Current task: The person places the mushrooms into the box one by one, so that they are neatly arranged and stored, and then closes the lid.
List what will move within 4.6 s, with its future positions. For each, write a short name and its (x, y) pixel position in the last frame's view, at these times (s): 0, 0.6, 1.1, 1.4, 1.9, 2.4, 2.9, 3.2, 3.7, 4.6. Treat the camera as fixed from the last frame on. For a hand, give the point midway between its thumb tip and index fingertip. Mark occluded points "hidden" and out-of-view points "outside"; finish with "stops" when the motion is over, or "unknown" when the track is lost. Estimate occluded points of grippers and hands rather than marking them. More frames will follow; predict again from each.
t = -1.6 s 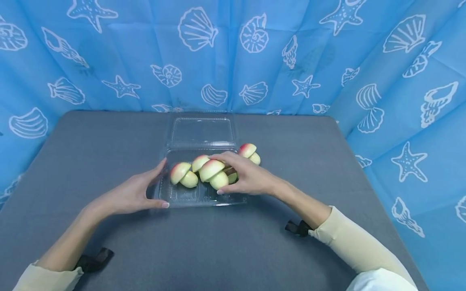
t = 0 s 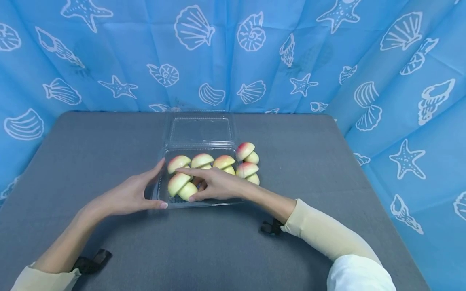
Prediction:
right hand: (187, 185) (183, 186) (186, 185) (192, 180) (207, 174) (228, 166) (245, 163) (253, 162) (263, 165) (256, 174)

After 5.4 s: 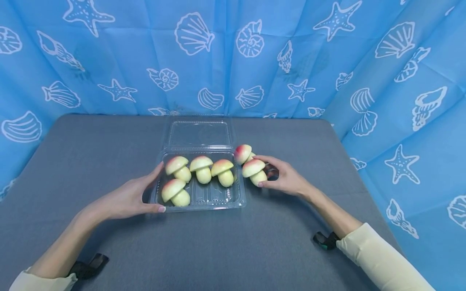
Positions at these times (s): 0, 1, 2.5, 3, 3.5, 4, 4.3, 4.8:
yellow mushroom with red-tinged cap: (255, 172) (240, 170) (204, 184) (198, 188) (199, 191) stops
right hand: (260, 171) (246, 170) (209, 184) (203, 188) (204, 189) (208, 190) (212, 190) (223, 182)

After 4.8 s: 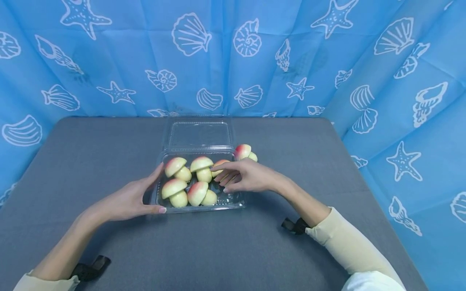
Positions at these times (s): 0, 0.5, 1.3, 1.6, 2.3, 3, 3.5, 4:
right hand: (222, 182) (236, 168) (249, 154) (249, 155) (248, 155) (258, 152) (259, 154) (249, 163)

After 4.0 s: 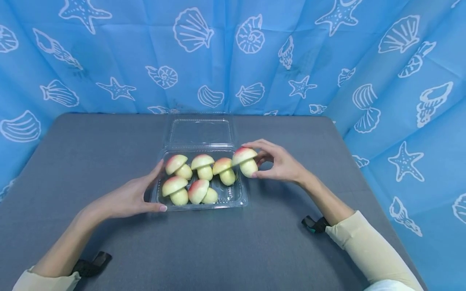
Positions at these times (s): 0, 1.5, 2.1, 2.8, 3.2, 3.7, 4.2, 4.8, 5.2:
yellow mushroom with red-tinged cap: (245, 162) (226, 186) stops
clear plastic box's hinged lid: (200, 132) (200, 132) (200, 132) (200, 132) (200, 132) (200, 132) (199, 131) (200, 123) (198, 114)
right hand: (251, 162) (230, 187) (232, 182) (243, 155) (243, 140) (240, 140) (238, 140) (239, 137) (243, 138)

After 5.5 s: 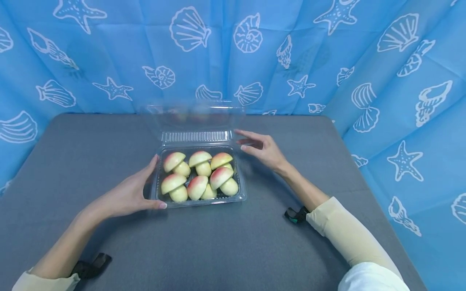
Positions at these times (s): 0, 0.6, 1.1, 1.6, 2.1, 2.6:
clear plastic box's hinged lid: (196, 120) (197, 152) (198, 159) (197, 169) (197, 173) (196, 174)
right hand: (243, 140) (246, 147) (246, 151) (244, 159) (244, 169) (244, 180)

